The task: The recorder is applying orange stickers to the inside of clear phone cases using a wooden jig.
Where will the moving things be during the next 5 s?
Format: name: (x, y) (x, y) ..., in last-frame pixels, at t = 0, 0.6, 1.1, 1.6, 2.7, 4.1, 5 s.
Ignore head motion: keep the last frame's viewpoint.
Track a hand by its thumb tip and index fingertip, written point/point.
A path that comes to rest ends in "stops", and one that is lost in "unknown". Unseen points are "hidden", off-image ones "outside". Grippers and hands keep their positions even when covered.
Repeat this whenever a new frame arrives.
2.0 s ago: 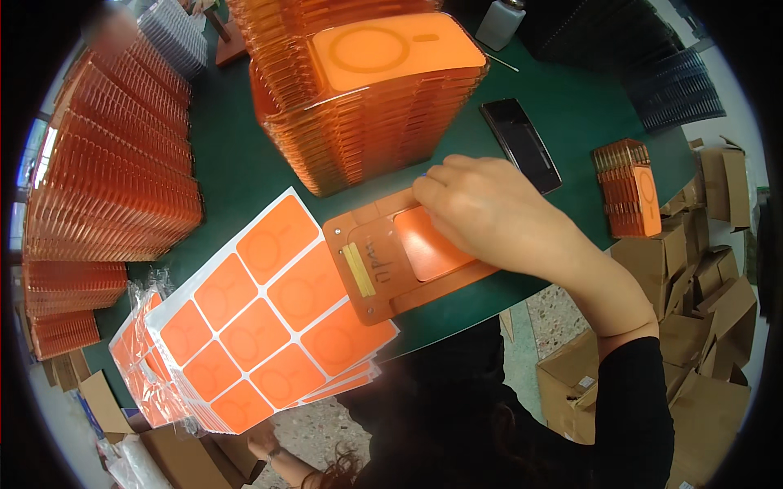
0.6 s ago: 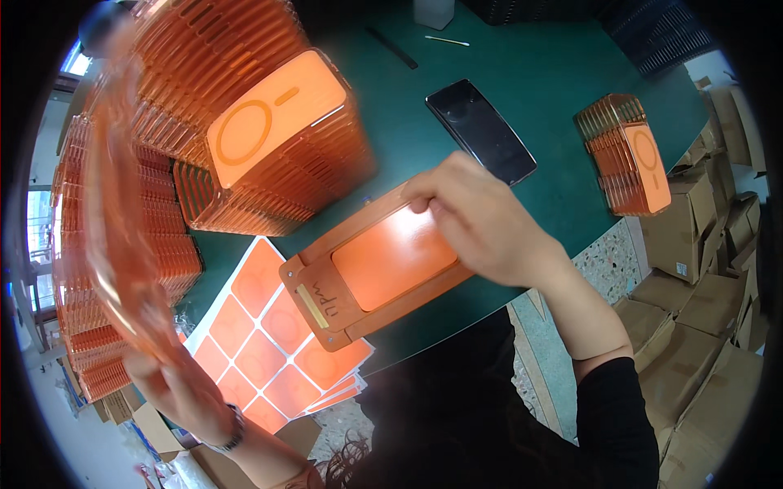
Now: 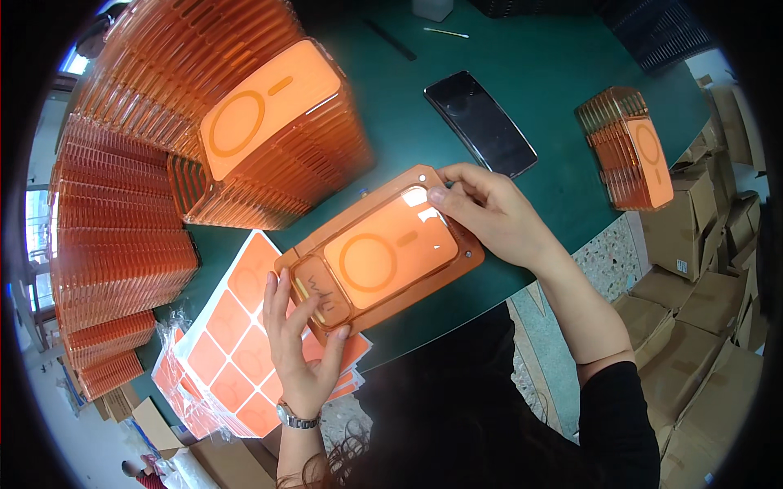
clear phone case with orange back: (377, 257) (373, 261) (373, 259) (378, 263) (602, 189) (717, 186) (636, 150)
orange sticker: hidden hidden hidden hidden (603, 217) (709, 213) hidden
left hand: (344, 327)/(319, 301) (335, 324)/(287, 271) (354, 328)/(306, 262) (322, 382)/(172, 315) (310, 354)/(275, 328) (319, 342)/(277, 322) (317, 360)/(277, 335)
right hand: (432, 194)/(435, 197) (445, 264)/(427, 182) (421, 298)/(370, 219) (432, 317)/(391, 224) (679, 264)/(557, 164) (745, 289)/(689, 128) (630, 162)/(655, 129)

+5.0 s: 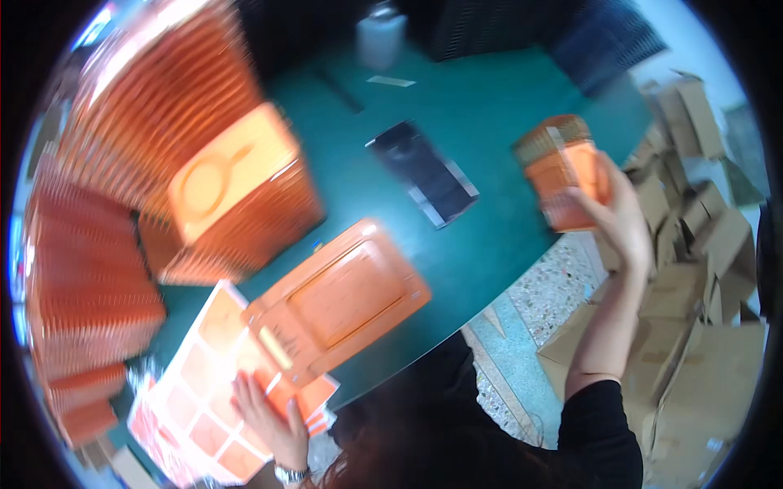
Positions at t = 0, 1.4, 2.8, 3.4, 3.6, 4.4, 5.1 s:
clear phone case with orange back: (218, 178) (218, 178) (272, 316) (339, 300) (339, 301) (336, 305) (332, 307)
orange sticker: (306, 395) (325, 399) (362, 279) hidden hidden hidden hidden
left hand: (291, 399)/(250, 376) (260, 388)/(234, 359) (237, 392)/(233, 390) (296, 367)/(251, 333) (290, 361)/(238, 325) (283, 353)/(229, 314) (313, 380)/(218, 308)
right hand: (577, 188)/(602, 152) (379, 405)/(354, 410) (395, 301)/(404, 302) (384, 243)/(389, 243) (384, 247)/(390, 242) (367, 336)/(317, 278) (381, 359)/(326, 299)

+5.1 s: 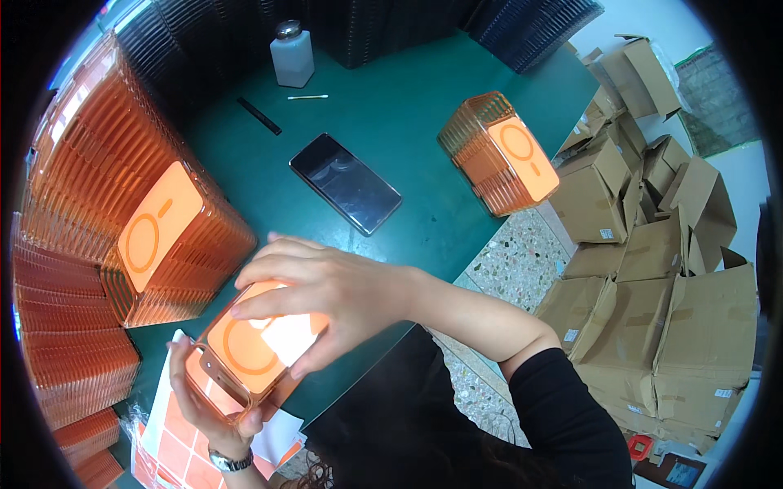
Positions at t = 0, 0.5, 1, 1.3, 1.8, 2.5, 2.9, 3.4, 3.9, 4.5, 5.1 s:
clear phone case with orange back: (257, 336) (512, 126) (515, 146) stops
clear phone case with orange back: (152, 235) (152, 235) (152, 235) (152, 235) (152, 235) (152, 235) (152, 235) (140, 244) (208, 348) (268, 335) (274, 334)
orange sticker: (230, 403) (230, 403) (230, 403) (230, 403) (227, 427) (291, 319) (277, 326) (275, 327) (282, 313) hidden hidden
left hand: (262, 407)/(166, 353) (192, 426)/(147, 416) (187, 419)/(177, 401) (202, 422)/(181, 402) (206, 424)/(192, 403) (150, 387)/(137, 365) (144, 332)/(122, 304) (132, 329)/(127, 322) (211, 430)/(207, 427) (252, 404)/(191, 390) (264, 406)/(222, 372)
right hand: (311, 378)/(240, 330) (501, 148)/(535, 123) (457, 258)/(464, 190) (257, 451)/(245, 447) (226, 416)/(220, 412) (342, 340)/(306, 343) (321, 350)/(297, 351) (312, 354)/(299, 351) (301, 336)/(308, 333) (287, 264)/(302, 270) (336, 336)/(295, 262)

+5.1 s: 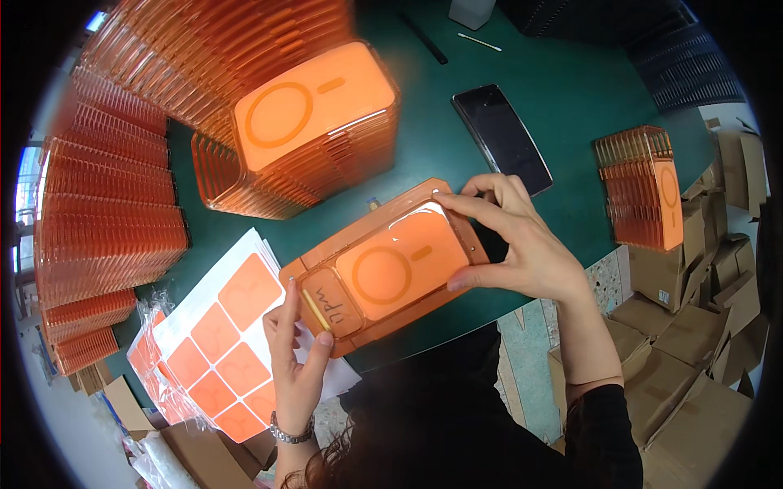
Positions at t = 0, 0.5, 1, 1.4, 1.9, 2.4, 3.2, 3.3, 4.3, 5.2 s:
clear phone case with orange back: (387, 269) (380, 273) (491, 203) (670, 180) (672, 195) stops
orange sticker: (250, 291) (250, 291) (250, 291) (250, 291) (250, 291) (250, 291) (247, 311) (246, 311) (262, 309) (404, 260)
left hand: (329, 339)/(292, 286) (350, 335)/(298, 286) (293, 428)/(134, 351) (178, 343)/(203, 312) (211, 327)/(243, 321) (229, 367)/(235, 350) (249, 335)/(242, 324) (249, 335)/(241, 322) (253, 332)/(227, 308) (233, 197)/(226, 180)
right hand: (455, 295)/(442, 201) (413, 307)/(369, 241) (500, 286)/(557, 173) (659, 198)/(685, 192) (645, 275)/(655, 219) (317, 396)/(299, 385) (234, 300)/(229, 303) (233, 300)/(228, 303) (340, 343)/(298, 340) (428, 335)/(418, 307)

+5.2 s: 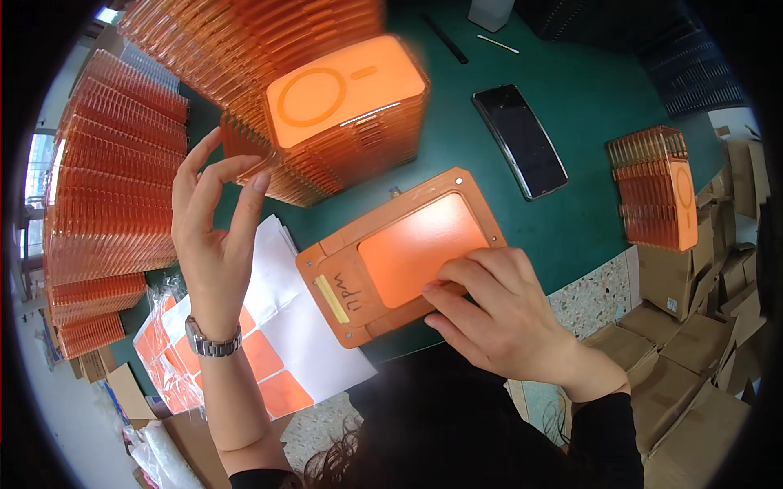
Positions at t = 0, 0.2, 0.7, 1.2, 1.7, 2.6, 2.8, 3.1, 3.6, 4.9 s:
clear phone case with orange back: (328, 94) (320, 92) (347, 246) (404, 258) (400, 251) (561, 150) (691, 163) (670, 181) (688, 195) (688, 195)
orange sticker: (423, 248) (418, 249) (457, 220) hidden hidden hidden hidden hidden hidden hidden
left hand: (255, 179)/(249, 162) (249, 180)/(243, 167) (289, 336)/(288, 336) (353, 328)/(311, 283) (333, 306)/(285, 257) (307, 392)/(154, 316) (260, 344)/(174, 283) (205, 328)/(180, 301) (245, 313)/(246, 291) (254, 321)/(241, 290)
right hand: (444, 324)/(436, 294) (441, 318)/(440, 297) (469, 253)/(476, 257) (464, 199)/(459, 195) (472, 230)/(477, 187) (567, 232)/(615, 148) (682, 180)/(711, 172) (667, 203)/(692, 190) (305, 411)/(293, 403) (279, 410)/(274, 402)

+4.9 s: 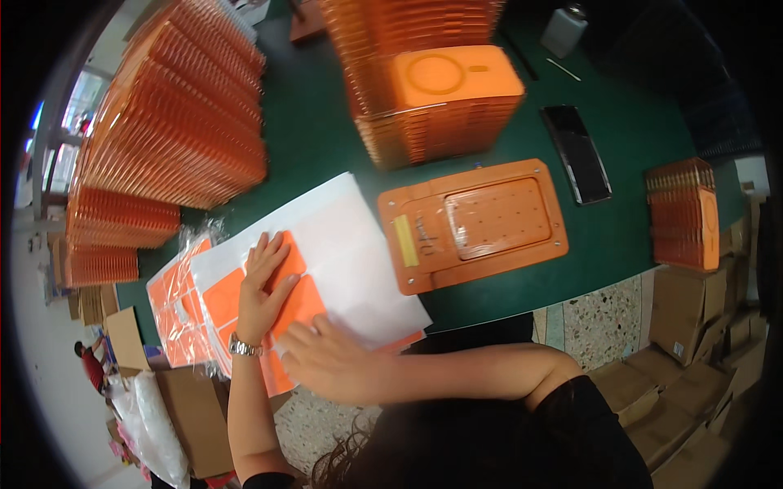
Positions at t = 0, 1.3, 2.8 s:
clear phone case with orange back: (443, 76) (443, 76) (474, 223)
orange sticker: (306, 352) (495, 216) hidden
left hand: (295, 278)/(289, 245) (284, 276)/(282, 242) (401, 274)/(362, 214)
right hand: (308, 370)/(304, 361) (509, 264)/(513, 250) (531, 186)/(526, 187)

